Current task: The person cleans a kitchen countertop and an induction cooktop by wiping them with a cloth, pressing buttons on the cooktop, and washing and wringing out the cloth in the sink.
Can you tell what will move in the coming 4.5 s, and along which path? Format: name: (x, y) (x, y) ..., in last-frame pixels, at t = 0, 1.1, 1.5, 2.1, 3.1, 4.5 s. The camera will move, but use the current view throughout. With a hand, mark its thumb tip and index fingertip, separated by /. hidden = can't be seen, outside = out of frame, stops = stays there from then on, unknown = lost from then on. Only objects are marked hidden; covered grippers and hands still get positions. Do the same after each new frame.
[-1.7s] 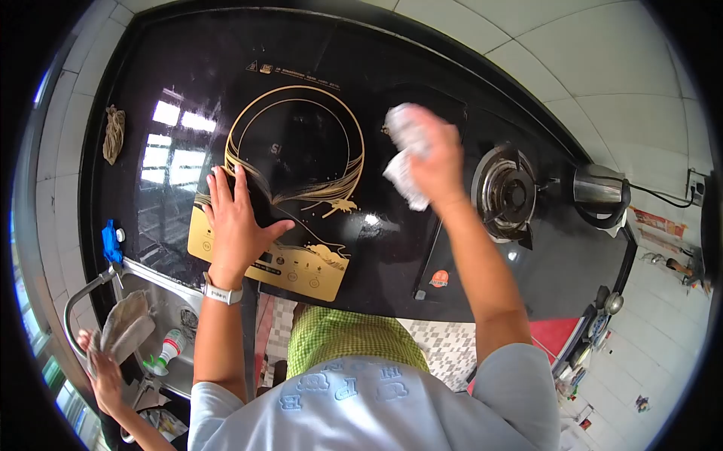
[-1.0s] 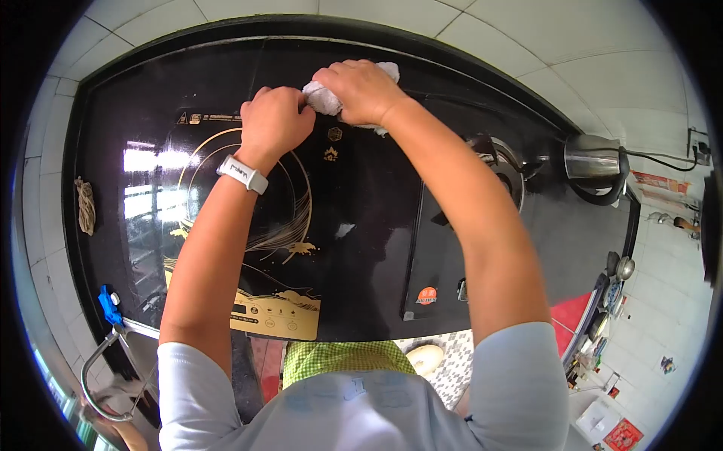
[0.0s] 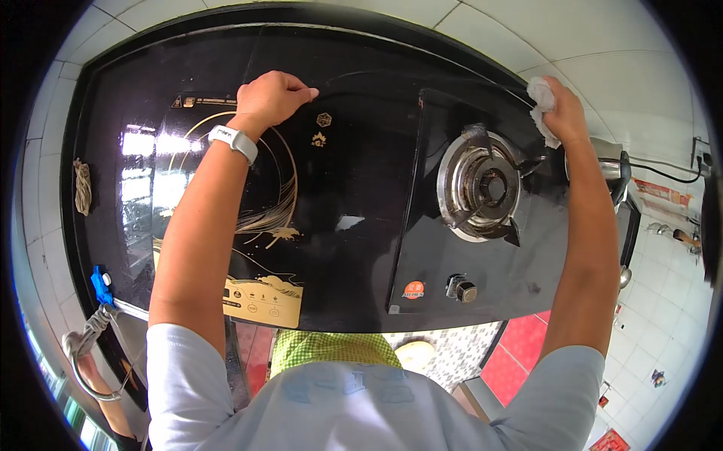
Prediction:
white cleaning cloth: (543, 108) (544, 106) (315, 96) (423, 77) (338, 308) (347, 316)
thin black power cord: (367, 73) (374, 89) (284, 86) (347, 72) hidden hidden
left hand: (316, 89)/(304, 92) (292, 67)/(290, 62) (268, 89)/(270, 84) (294, 84)/(295, 79) (235, 343)/(222, 327) (257, 348)/(244, 324)
right hand: (545, 98)/(537, 71) (563, 100)/(578, 77) (322, 90)/(299, 75) (418, 68)/(399, 41) (342, 307)/(329, 241) (347, 314)/(340, 270)

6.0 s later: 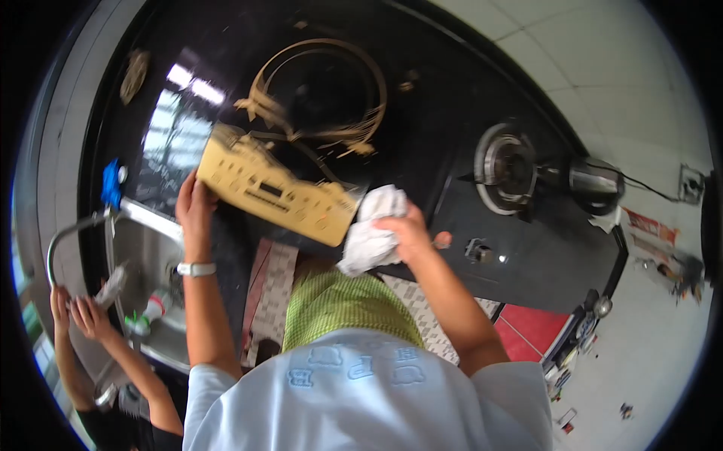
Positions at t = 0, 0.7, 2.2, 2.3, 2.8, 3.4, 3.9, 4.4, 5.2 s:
white cleaning cloth: (373, 231) (372, 221) (404, 196) (406, 201) (395, 236) stops
black and gold induction cooktop: (305, 135) (305, 134) (330, 104) stops
left hand: (199, 178)/(199, 167) (197, 171)/(202, 165) (230, 144)/(234, 135) (230, 149)/(231, 139) (339, 223)/(363, 187) (339, 230)/(369, 192) (343, 228)/(371, 190) (344, 227)/(368, 190) (345, 244)/(360, 208)
right hand: (376, 220)/(379, 194) (377, 206)/(374, 189) (415, 168)/(413, 154) (420, 178)/(418, 162) (406, 220)/(406, 205) stops

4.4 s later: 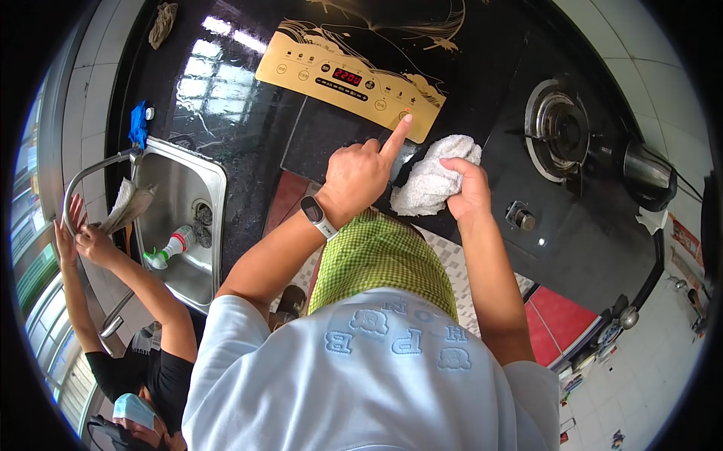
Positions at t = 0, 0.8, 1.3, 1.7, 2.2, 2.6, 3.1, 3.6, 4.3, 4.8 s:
white cleaning cloth: (434, 176) (433, 176) (443, 171) (399, 170) (395, 167) (397, 168) (398, 168) (398, 167) (400, 173) (408, 189)
black and gold induction cooktop: (369, 32) (369, 32) (369, 32) (378, 26) (378, 26) (376, 26) (376, 28) (376, 27) (382, 20) (378, 29)
left hand: (376, 157)/(405, 116) (375, 176)/(395, 135) (327, 142)/(315, 107) (256, 67)/(261, 61) (257, 72)/(264, 66) (261, 71)/(261, 63) (263, 72)/(261, 63) (264, 72)/(263, 63) (265, 87)/(257, 67) (373, 211)/(385, 167)
right hand: (444, 157)/(446, 144) (442, 157)/(445, 144) (461, 141)/(456, 135) (421, 143)/(416, 134) (418, 142)/(411, 136) (420, 140)/(416, 131) (422, 138)/(418, 129) (423, 138)/(421, 129) (421, 147)/(419, 139) (439, 156)/(432, 150)

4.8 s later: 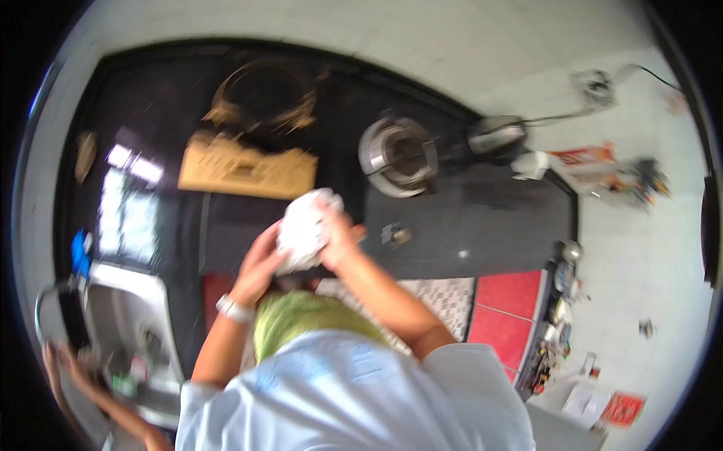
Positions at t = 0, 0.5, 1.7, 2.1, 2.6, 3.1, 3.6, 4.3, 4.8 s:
white cleaning cloth: (305, 229) (288, 243) (122, 228) (100, 246) (163, 254) (214, 290) (158, 278) (91, 227) (94, 134)
crumpled blue cloth: (81, 254) (81, 254) (81, 254) (81, 254) (81, 254) (81, 254) (81, 254) (81, 254) (81, 239)
small white round cap: (87, 238) (87, 238) (87, 238) (87, 238) (87, 238) (87, 238) (87, 238) (87, 238) (86, 253)
crumpled beige rag: (86, 156) (86, 156) (86, 156) (86, 156) (86, 156) (86, 156) (86, 156) (86, 156) (94, 108)
left hand: (287, 250)/(286, 221) (269, 257)/(271, 247) (138, 220)/(119, 202) (107, 229)/(94, 236) (186, 253)/(170, 251) (199, 292)/(197, 270) (153, 348)/(136, 333) (81, 277)/(73, 269) (81, 245)/(74, 240)
right hand: (316, 199)/(312, 199) (313, 227)/(305, 231) (266, 221)/(265, 217) (275, 218)/(274, 214) (301, 245)/(297, 242) (220, 283)/(215, 257) (149, 278)/(140, 259) (94, 231)/(83, 224) (91, 139)/(84, 131)

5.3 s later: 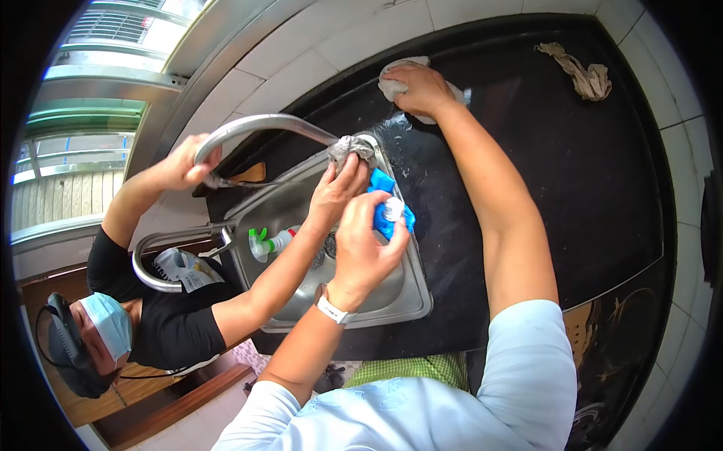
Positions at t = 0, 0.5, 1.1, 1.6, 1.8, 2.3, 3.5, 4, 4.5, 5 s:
white cleaning cloth: (413, 87) (429, 215) (507, 237) (449, 318) (436, 336) (322, 348) (254, 346) (265, 355) (277, 365) (283, 367)
crumpled blue cloth: (390, 205) (380, 144) (439, 142) stops
small white round cap: (392, 210) (383, 142) (478, 161) stops
left hand: (406, 216)/(393, 196) (389, 162)/(374, 141) (429, 230)/(433, 201) (340, 356)/(341, 345) (311, 363)/(312, 354) (296, 377)/(297, 370) (262, 349)/(272, 341) (278, 345)/(285, 340) (272, 360)/(286, 355) (273, 366)/(286, 358)
right hand: (401, 92)/(386, 72) (420, 210)/(408, 205) (549, 240)/(556, 216) (430, 327)/(435, 312) (411, 342)/(420, 331) (326, 356)/(320, 350) (263, 349)/(250, 342) (238, 293)/(236, 283) (271, 362)/(266, 349) (270, 353)/(275, 345)

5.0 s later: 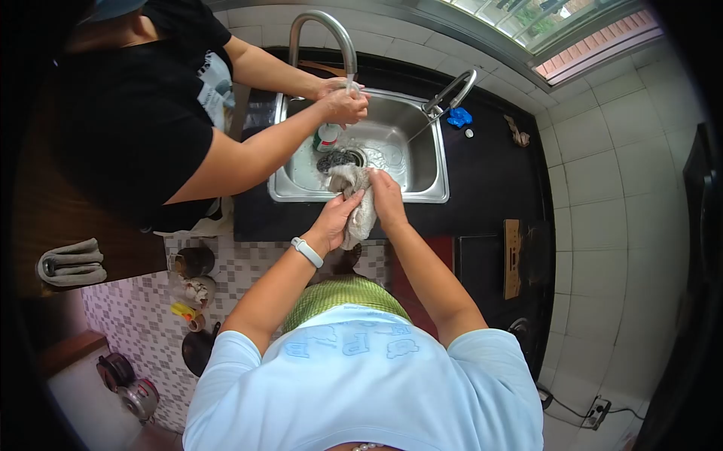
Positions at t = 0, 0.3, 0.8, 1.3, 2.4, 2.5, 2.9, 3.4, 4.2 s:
white cleaning cloth: (354, 201) (361, 182) (360, 174) (359, 172) (349, 160) (345, 157) (336, 151) (344, 140) (337, 137)
left hand: (360, 188)/(367, 188) (346, 159)/(359, 163) (346, 158)/(357, 156) (340, 154)/(354, 154) (335, 142)/(335, 142) (325, 139)/(330, 142) (302, 153)/(300, 156) (333, 131)/(328, 129) (317, 124)/(341, 125)
right hand: (373, 167)/(365, 169) (417, 150)/(410, 152) (431, 114)/(428, 112) (450, 104)/(437, 105) (358, 148)/(354, 148) (354, 144)/(351, 142) (352, 124)/(338, 123) (341, 114)/(331, 116) (338, 117)/(327, 130)

